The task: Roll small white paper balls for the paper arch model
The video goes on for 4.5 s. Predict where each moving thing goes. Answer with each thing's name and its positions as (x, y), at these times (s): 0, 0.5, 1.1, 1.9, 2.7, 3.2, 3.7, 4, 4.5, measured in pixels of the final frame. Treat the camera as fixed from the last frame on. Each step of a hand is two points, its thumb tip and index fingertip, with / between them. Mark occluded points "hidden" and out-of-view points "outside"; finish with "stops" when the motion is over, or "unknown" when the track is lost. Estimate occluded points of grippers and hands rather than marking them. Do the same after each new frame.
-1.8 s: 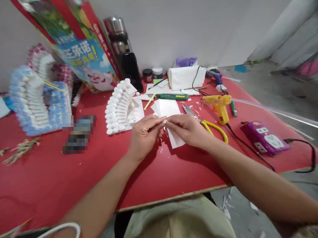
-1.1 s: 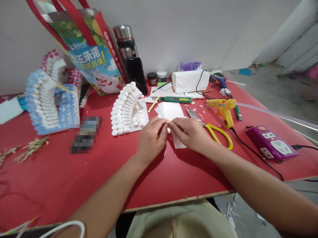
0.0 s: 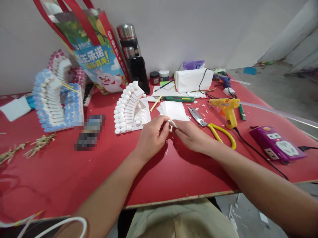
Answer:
white tissue paper piece: (172, 124) (178, 139) (181, 142) (184, 134) (183, 132) (181, 141) (187, 137) (186, 137) (184, 132)
left hand: (169, 124)/(172, 125) (169, 123)/(174, 121) (169, 124)/(179, 122) (169, 122)/(172, 120) (168, 123)/(171, 121) (169, 123)/(173, 123) (173, 125)/(175, 124) (173, 124)/(176, 123) (171, 121)/(173, 124)
right hand: (173, 129)/(171, 134) (178, 110)/(167, 121) (175, 113)/(172, 123) (169, 122)/(172, 125) (170, 122)/(172, 126) (172, 124)/(175, 131) (173, 125)/(173, 129) (172, 123)/(175, 129) (177, 114)/(179, 126)

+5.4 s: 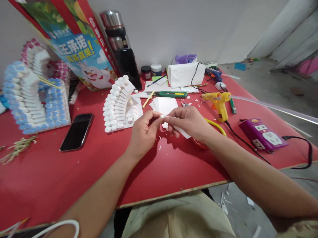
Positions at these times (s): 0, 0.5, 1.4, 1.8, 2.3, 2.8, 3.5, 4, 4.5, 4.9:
white tissue paper piece: (178, 129) (172, 130) (172, 119) (166, 121) (166, 119) (177, 124) (165, 118) stops
left hand: (163, 118)/(164, 120) (162, 120)/(165, 119) (167, 122)/(167, 123) (167, 123)/(171, 119) (166, 122)/(173, 120) (163, 120)/(169, 116) (164, 120)/(168, 117) (165, 119)/(167, 120) (165, 121)/(171, 116) (164, 120)/(169, 116)
right hand: (161, 118)/(167, 125) (164, 120)/(167, 129) (168, 121)/(169, 123) (168, 123)/(169, 126) (166, 122)/(168, 124) (172, 103)/(164, 121) (163, 120)/(165, 130) (166, 123)/(171, 130) (167, 119)/(175, 130) (166, 119)/(169, 127)

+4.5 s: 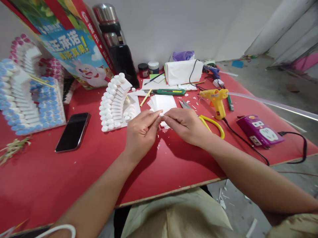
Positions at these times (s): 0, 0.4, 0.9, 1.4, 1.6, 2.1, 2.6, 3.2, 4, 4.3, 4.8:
white tissue paper piece: (162, 116) (162, 116) (163, 120) (161, 116) (162, 116) (168, 119) (159, 113) (160, 118) (162, 117) (165, 115) (164, 115)
left hand: (163, 120)/(168, 115) (161, 118)/(166, 114) (164, 120)/(164, 116) (162, 118)/(164, 117) (162, 118)/(166, 117) (157, 115)/(160, 114) (160, 114)/(160, 113) (164, 122)/(160, 119) (164, 118)/(165, 116) (165, 117)/(163, 116) (162, 115)/(160, 116)
right hand: (164, 118)/(173, 128) (163, 117)/(167, 125) (165, 120)/(168, 128) (163, 117)/(163, 124) (162, 118)/(163, 125) (164, 109)/(158, 120) (159, 114)/(162, 122) (165, 121)/(165, 129) (163, 117)/(169, 127) (162, 116)/(167, 122) (162, 115)/(166, 120)

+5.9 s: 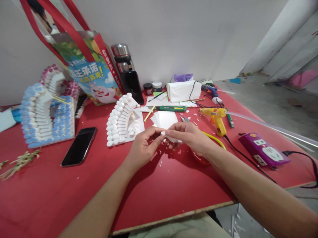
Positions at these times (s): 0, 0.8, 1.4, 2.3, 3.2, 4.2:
left hand: (166, 137)/(169, 134) (163, 133)/(162, 132) (167, 134)/(164, 134) (166, 136)/(167, 133) (165, 135)/(166, 132) (169, 140)/(165, 138)
right hand: (165, 133)/(169, 138) (170, 120)/(167, 131) (168, 135)/(167, 140) (168, 137)/(167, 142) (164, 134)/(165, 138) (167, 139)/(167, 143)

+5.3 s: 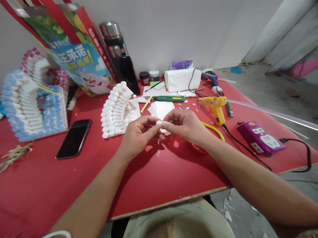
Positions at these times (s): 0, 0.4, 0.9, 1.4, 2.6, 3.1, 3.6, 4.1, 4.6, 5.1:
white tissue paper piece: (161, 124) (165, 124) (165, 125) (164, 125) (160, 122) (158, 126) (158, 126) (160, 124) (150, 127) (163, 127)
left hand: (167, 127)/(162, 124) (165, 126)/(162, 126) (164, 126)/(160, 126) (165, 126)/(160, 124) (162, 124)/(158, 122) (166, 132)/(158, 127) (168, 132)/(161, 127) (163, 126)/(164, 121) (156, 133)/(158, 129) (161, 127)/(166, 125)
right hand: (159, 125)/(166, 126) (162, 127)/(167, 127) (160, 129)/(165, 128) (163, 127)/(165, 128) (161, 124)/(166, 128) (162, 128)/(164, 132) (163, 128)/(163, 132) (162, 125)/(165, 129) (171, 107)/(167, 125) (165, 115)/(165, 125)

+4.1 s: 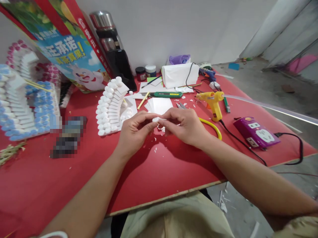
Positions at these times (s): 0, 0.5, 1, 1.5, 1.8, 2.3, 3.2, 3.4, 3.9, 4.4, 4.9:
white tissue paper piece: (157, 120) (146, 124) (160, 124) (161, 123) (161, 123) (160, 123) (158, 121) (158, 119) (160, 118) (157, 128) (158, 131)
left hand: (160, 123)/(161, 118) (152, 129)/(154, 126) (158, 123)/(162, 121) (157, 124)/(164, 121) (156, 124)/(163, 120) (158, 124)/(163, 120) (159, 122)/(162, 120) (157, 121)/(159, 119) (158, 120)/(157, 118) (159, 126)/(157, 128) (158, 131)/(157, 134)
right hand: (158, 121)/(162, 125) (167, 102)/(163, 121) (161, 111)/(162, 121) (161, 114)/(162, 123) (161, 119)/(161, 124) (163, 122)/(165, 124) (159, 122)/(163, 123) (156, 123)/(162, 120) (162, 116)/(166, 124) (163, 127)/(161, 129) (168, 131)/(160, 133)

